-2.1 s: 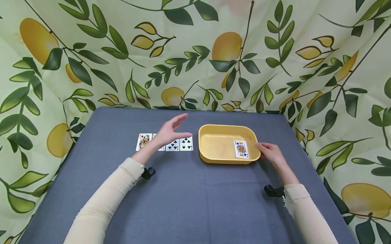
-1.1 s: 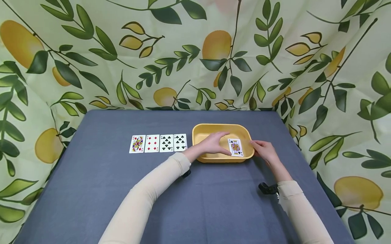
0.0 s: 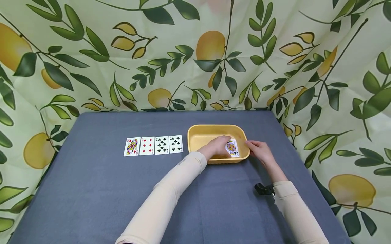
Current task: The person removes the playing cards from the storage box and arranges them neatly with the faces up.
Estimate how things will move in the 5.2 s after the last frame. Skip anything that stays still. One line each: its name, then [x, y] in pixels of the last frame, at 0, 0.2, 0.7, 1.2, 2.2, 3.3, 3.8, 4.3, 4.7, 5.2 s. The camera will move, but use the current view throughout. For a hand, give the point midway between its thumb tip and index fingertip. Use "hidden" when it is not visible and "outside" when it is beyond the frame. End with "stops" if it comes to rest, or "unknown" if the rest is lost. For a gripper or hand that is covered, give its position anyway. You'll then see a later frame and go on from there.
king of spades card: [232, 148] [232, 148] [227, 143] [195, 137] [117, 147] [112, 147] stops
left hand: [234, 148] [234, 147] [228, 143] [196, 136] [118, 147] [114, 149] [115, 148] [119, 140] [136, 131] [167, 131]

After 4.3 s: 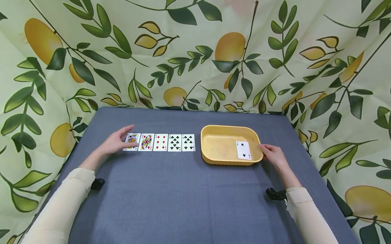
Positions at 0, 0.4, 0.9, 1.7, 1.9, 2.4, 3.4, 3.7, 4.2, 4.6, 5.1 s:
two of spades card: [243, 150] [243, 150] [243, 150] [243, 150] [243, 150] [243, 150] [245, 150] [245, 150] [231, 139] [206, 142] [192, 159]
left hand: [136, 135] [153, 127] [183, 130] [232, 142] [240, 144] [246, 149] [246, 150] [246, 149] [229, 140] [204, 143] [190, 160]

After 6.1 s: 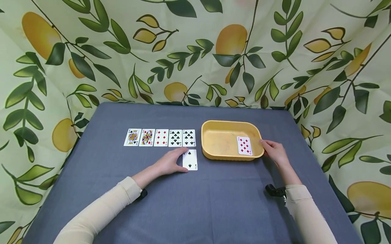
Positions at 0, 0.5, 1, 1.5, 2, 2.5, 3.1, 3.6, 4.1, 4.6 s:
ten of diamonds card: [244, 146] [244, 146] [244, 146] [244, 146] [244, 146] [244, 146] [245, 146] [245, 145] [244, 143] [228, 137]
left hand: [190, 161] [190, 158] [200, 143] [213, 136] [230, 136] [244, 141] [246, 145] [247, 145] [245, 143] [227, 137]

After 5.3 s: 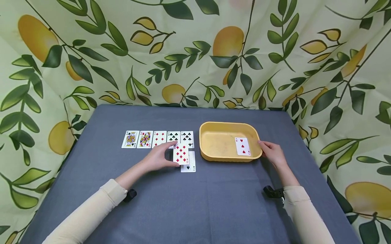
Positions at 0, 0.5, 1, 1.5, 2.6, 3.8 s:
ten of diamonds card: [181, 154] [171, 161] stops
left hand: [179, 154] [170, 160] [170, 162] [171, 162] [192, 135] [245, 141]

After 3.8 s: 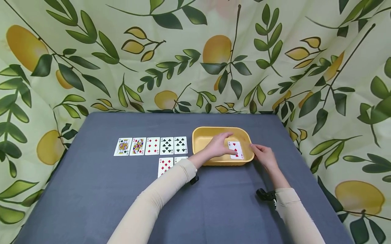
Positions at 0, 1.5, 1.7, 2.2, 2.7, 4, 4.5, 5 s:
three of hearts card: [236, 150] [236, 150] [235, 150] [227, 146] [201, 142] [148, 166] [147, 170] [148, 170]
left hand: [237, 144] [238, 151] [238, 150] [229, 147] [202, 144] [147, 169] stops

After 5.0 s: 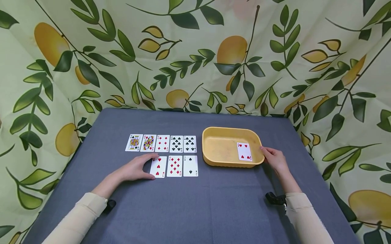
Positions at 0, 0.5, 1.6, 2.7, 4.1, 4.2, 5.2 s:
left hand: [157, 168] [162, 159] [201, 139] [246, 145] [247, 152] [247, 152] [243, 152]

